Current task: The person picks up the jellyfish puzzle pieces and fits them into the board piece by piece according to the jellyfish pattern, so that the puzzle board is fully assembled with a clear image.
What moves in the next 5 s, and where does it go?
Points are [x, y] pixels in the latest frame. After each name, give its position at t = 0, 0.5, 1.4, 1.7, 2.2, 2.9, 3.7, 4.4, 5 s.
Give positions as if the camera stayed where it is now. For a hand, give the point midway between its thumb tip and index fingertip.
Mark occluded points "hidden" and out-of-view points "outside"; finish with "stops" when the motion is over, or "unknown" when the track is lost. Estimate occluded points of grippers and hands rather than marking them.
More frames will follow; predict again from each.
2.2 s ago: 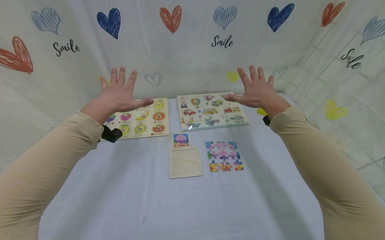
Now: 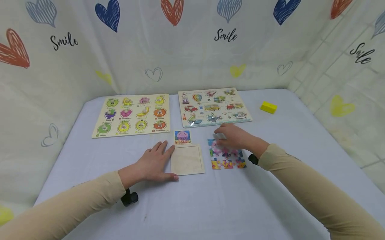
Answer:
blue and pink corner puzzle piece: [212, 143] [211, 141] [202, 140] [192, 143] [182, 151] [177, 151] stops
right hand: [220, 140] [216, 144] [207, 140] [198, 144] [187, 149] [183, 150] [183, 150] [186, 152] [196, 146]

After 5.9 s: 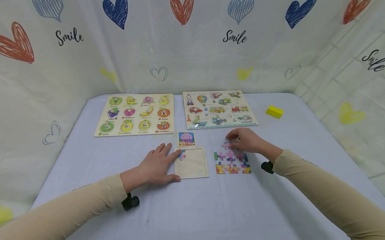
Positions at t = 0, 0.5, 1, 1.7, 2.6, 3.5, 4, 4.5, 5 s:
pink jellyfish face puzzle piece: [228, 146] [227, 146] [223, 143] [195, 150] [189, 154] stops
right hand: [232, 143] [233, 146] [228, 144] [200, 149] [193, 152] [194, 153] [193, 152] [194, 153] [201, 150]

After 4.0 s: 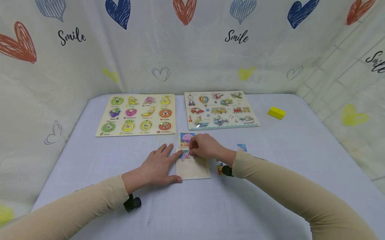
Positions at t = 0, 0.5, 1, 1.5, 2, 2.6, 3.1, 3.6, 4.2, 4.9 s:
blue corner puzzle piece: [242, 147] [242, 147] [242, 147] [242, 147] [242, 147] [242, 146] [225, 142] [205, 152] [201, 154] [200, 154]
right hand: [195, 153] [196, 154] [203, 151] [241, 141] [246, 146] [246, 147] [230, 142] [210, 151] [206, 153] [206, 153]

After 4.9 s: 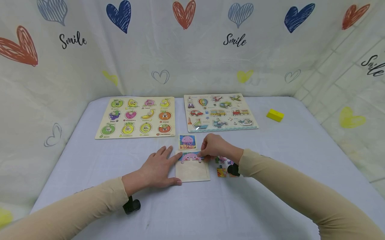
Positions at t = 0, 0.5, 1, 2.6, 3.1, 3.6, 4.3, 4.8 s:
green and pink edge puzzle piece: [220, 160] [220, 160] [220, 160] [220, 160] [220, 160] [219, 159] [210, 157] [192, 161]
right hand: [205, 155] [205, 155] [205, 155] [227, 155] [226, 161] [225, 160] [217, 156] [200, 160]

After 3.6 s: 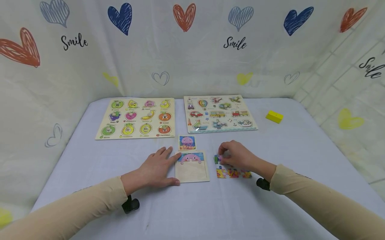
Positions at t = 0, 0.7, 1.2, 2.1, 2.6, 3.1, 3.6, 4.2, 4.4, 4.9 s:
green and pink edge puzzle piece: [219, 159] [210, 158] [192, 161] [183, 165] stops
right hand: [225, 160] [217, 157] [200, 160] [189, 164] [189, 163] [189, 163] [190, 164] [190, 164] [195, 162] [223, 153]

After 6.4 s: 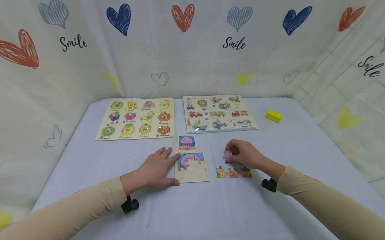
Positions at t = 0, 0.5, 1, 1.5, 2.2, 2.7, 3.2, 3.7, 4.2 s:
pink tentacle center puzzle piece: [228, 156] [212, 159] [193, 165] stops
right hand: [231, 156] [216, 157] [197, 163] [196, 164] [197, 163] [195, 164] [197, 165] [222, 157] [249, 157]

